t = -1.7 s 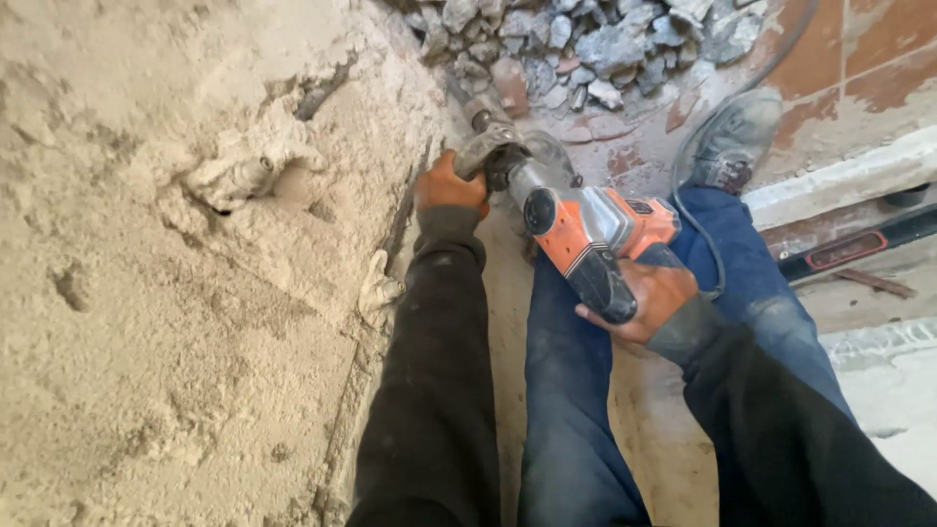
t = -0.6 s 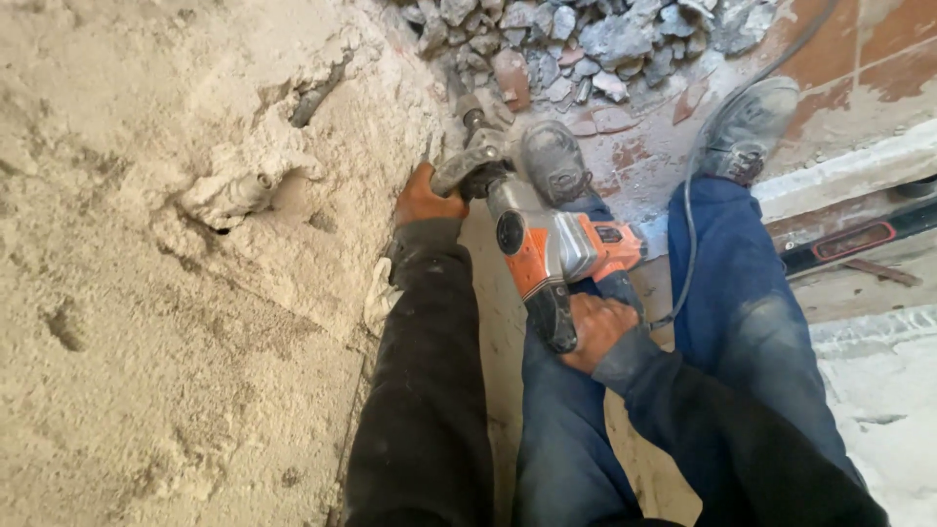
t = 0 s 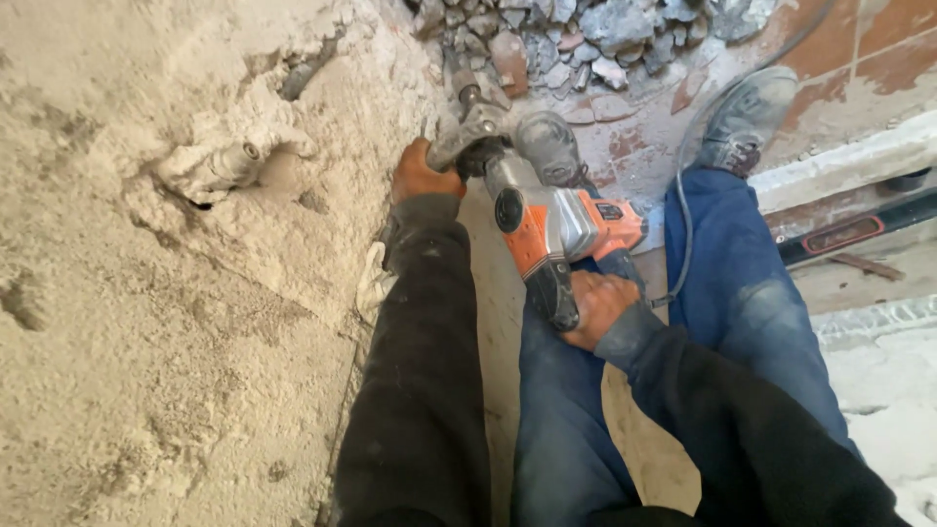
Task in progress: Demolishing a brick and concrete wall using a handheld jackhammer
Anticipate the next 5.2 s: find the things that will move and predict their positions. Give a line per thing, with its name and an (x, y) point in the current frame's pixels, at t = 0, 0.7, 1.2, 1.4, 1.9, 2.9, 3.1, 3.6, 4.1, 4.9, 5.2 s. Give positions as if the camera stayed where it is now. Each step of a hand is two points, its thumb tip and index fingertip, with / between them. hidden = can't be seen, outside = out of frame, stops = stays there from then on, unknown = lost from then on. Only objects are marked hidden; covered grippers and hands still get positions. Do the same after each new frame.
orange and grey jackhammer: (545, 220) (775, 219) (800, 262) (713, 234) (612, 171) (621, 191) (598, 186) (571, 202) (557, 188) (671, 218) (647, 213)
left hand: (450, 165)/(438, 162) (682, 180)/(654, 148) (744, 247)/(697, 257) (622, 217)/(591, 220) (503, 148)/(488, 142) (533, 166)/(511, 162) (511, 150)/(499, 138) (490, 171)/(477, 154) (461, 152)/(446, 145) (578, 151)/(553, 152) (556, 177)/(515, 173)
right hand: (545, 312)/(569, 295) (825, 341)/(827, 310) (856, 381)/(860, 323) (777, 356)/(807, 299) (661, 281)/(651, 197) (675, 301)/(701, 249) (632, 281)/(652, 232) (582, 304)/(616, 283) (550, 290)/(588, 261) (668, 344)/(699, 303) (692, 327)/(736, 280)

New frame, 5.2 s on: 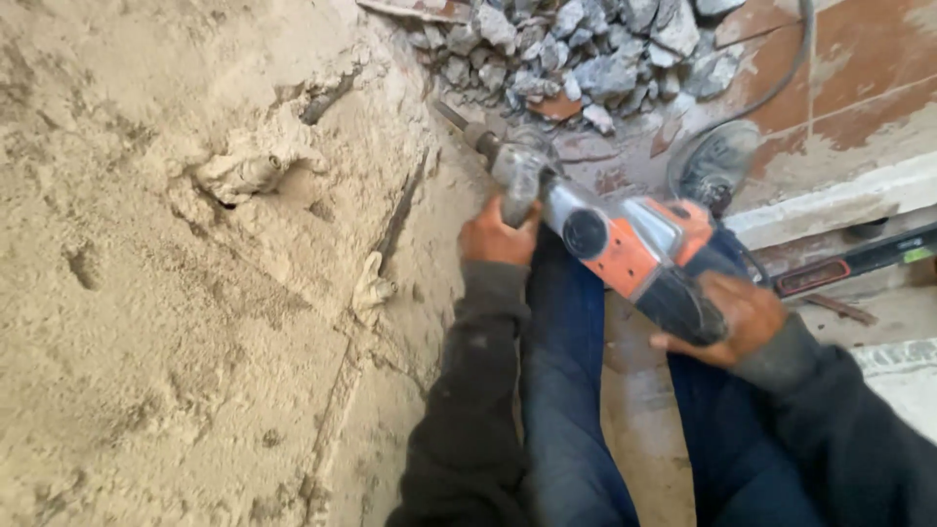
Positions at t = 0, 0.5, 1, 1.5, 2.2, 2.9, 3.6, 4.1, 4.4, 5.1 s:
orange and grey jackhammer: (618, 240) (585, 212) (538, 246) (530, 234) (528, 229) (528, 224) (542, 207) (679, 259) (611, 272) (582, 299)
left hand: (540, 205)/(505, 200) (512, 182)/(490, 173) (475, 205)/(463, 204) (443, 194)/(432, 188) (436, 182)/(423, 184) (434, 177)/(420, 178) (458, 137)/(440, 137) (569, 222)/(554, 232) (500, 252)/(486, 261) (490, 240)/(472, 246)
right hand: (657, 344)/(696, 303) (623, 294)/(646, 264) (541, 332)/(572, 309) (531, 318)/(564, 294) (534, 300)/(556, 286) (533, 303)/(557, 297) (556, 328)/(590, 303) (721, 386)/(754, 335) (631, 386)/(663, 327) (583, 383)/(618, 359)

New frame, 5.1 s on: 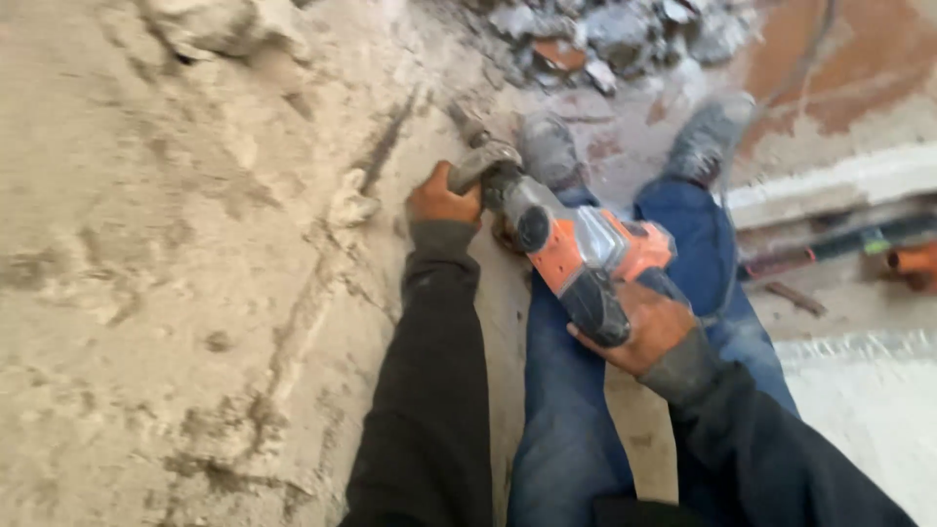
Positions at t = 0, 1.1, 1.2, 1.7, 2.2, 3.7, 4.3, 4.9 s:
orange and grey jackhammer: (571, 243) (556, 252) (554, 255) (561, 258) (565, 255) (574, 262) (564, 251) (563, 254)
left hand: (477, 177)/(457, 183) (467, 171)/(450, 177) (467, 173)/(452, 175) (483, 191)/(465, 192) (493, 187)/(475, 186) (510, 211)/(495, 210) (507, 202)/(489, 203) (504, 203)/(490, 196)
right hand: (567, 328)/(605, 306) (531, 328)/(575, 319) (528, 340)/(565, 321) (548, 338)/(577, 327) (560, 346)/(585, 320) (577, 357)/(588, 315) (567, 353)/(580, 304) (570, 348)/(584, 305)

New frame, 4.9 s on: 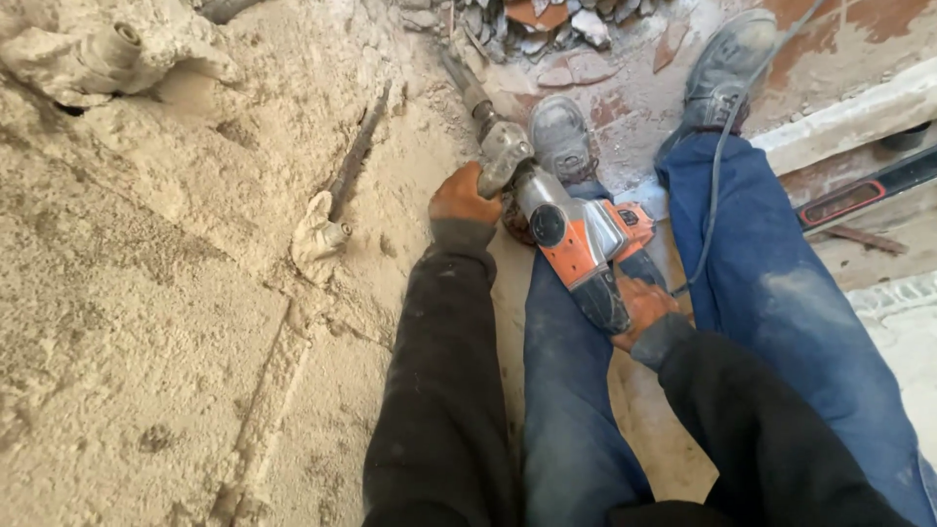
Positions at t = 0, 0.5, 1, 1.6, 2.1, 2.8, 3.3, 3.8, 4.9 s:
orange and grey jackhammer: (577, 234) (572, 231) (572, 224) (567, 224) (565, 222) (563, 210) (640, 155) (623, 199) (604, 144)
left hand: (500, 190)/(483, 185) (490, 186)/(480, 183) (491, 184)/(482, 182) (486, 188)/(473, 185) (487, 188)/(472, 181) (483, 175)/(468, 168) (486, 133)/(473, 134) (484, 181)/(479, 196) (482, 137)/(465, 142)
right hand: (603, 335)/(611, 285) (609, 315)/(616, 269) (602, 322)/(611, 277) (601, 323)/(609, 281) (591, 319)/(605, 279) (589, 309)/(608, 274) (674, 302)/(683, 251) (647, 333)/(684, 266) (660, 236)/(687, 198)

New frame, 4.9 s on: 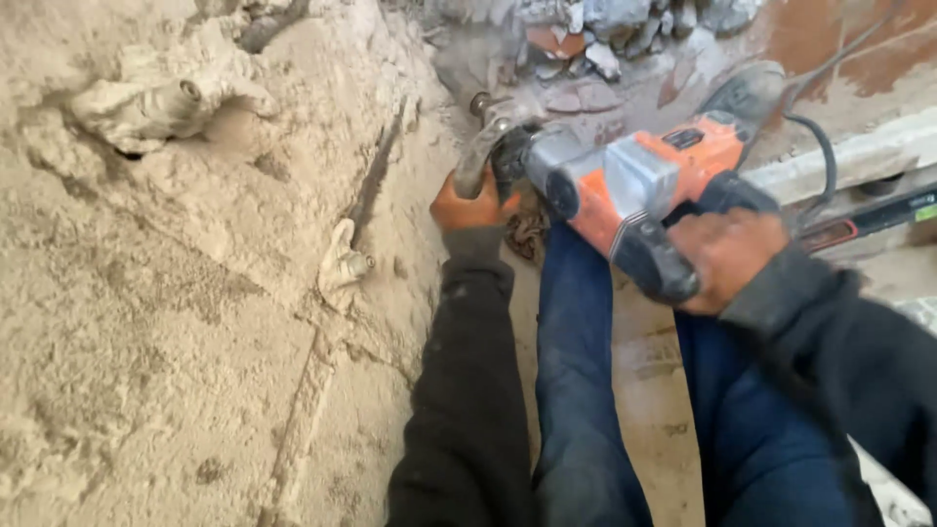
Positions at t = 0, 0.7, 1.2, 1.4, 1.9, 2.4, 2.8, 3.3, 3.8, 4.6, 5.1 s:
orange and grey jackhammer: (615, 190) (559, 220) (550, 215) (548, 219) (616, 186) (605, 186) (616, 182) (632, 154) (601, 171) (527, 198) (522, 200)
left hand: (500, 171)/(482, 172) (459, 148)/(436, 139) (471, 147)/(446, 146) (476, 147)/(445, 145) (491, 113)/(459, 116) (513, 144)/(494, 140) (526, 132)/(503, 126) (547, 114)/(524, 112) (506, 122)/(491, 118) (428, 112)/(411, 116) (432, 113)/(410, 119)
right hand: (659, 280)/(687, 248) (559, 284)/(573, 248) (542, 309)/(578, 289) (532, 313)/(570, 296) (613, 327)/(648, 277) (630, 281)/(664, 247) (644, 272)/(665, 228) (669, 229)/(687, 190) (601, 252)/(653, 246) (508, 295)/(544, 280) (506, 298)/(543, 286)

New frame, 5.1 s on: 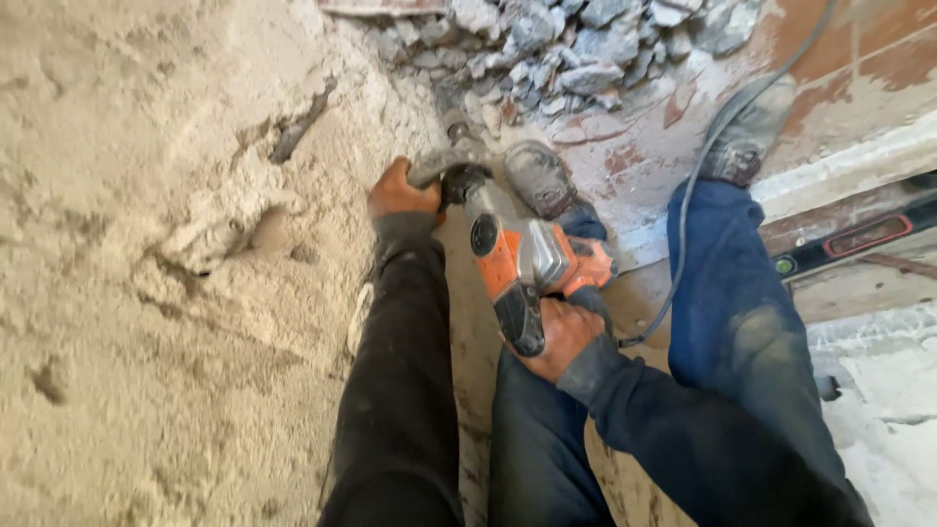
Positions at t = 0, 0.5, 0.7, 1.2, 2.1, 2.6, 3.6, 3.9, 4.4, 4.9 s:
orange and grey jackhammer: (517, 246) (517, 243) (519, 243) (731, 142) (543, 253) (539, 248) (711, 195) (587, 239) (555, 239) (541, 243)
left hand: (433, 175)/(414, 184) (438, 170)/(419, 182) (438, 170)/(419, 179) (588, 95)/(559, 93) (462, 186)/(446, 189) (480, 184)/(471, 180) (558, 161)/(535, 160) (488, 171)/(471, 166) (458, 179)/(438, 175) (450, 182)/(440, 187)
right hand: (507, 337)/(541, 323) (506, 324)/(536, 312) (496, 322)/(534, 309) (806, 301)/(839, 247) (520, 345)/(560, 321) (519, 323)/(552, 309) unknown

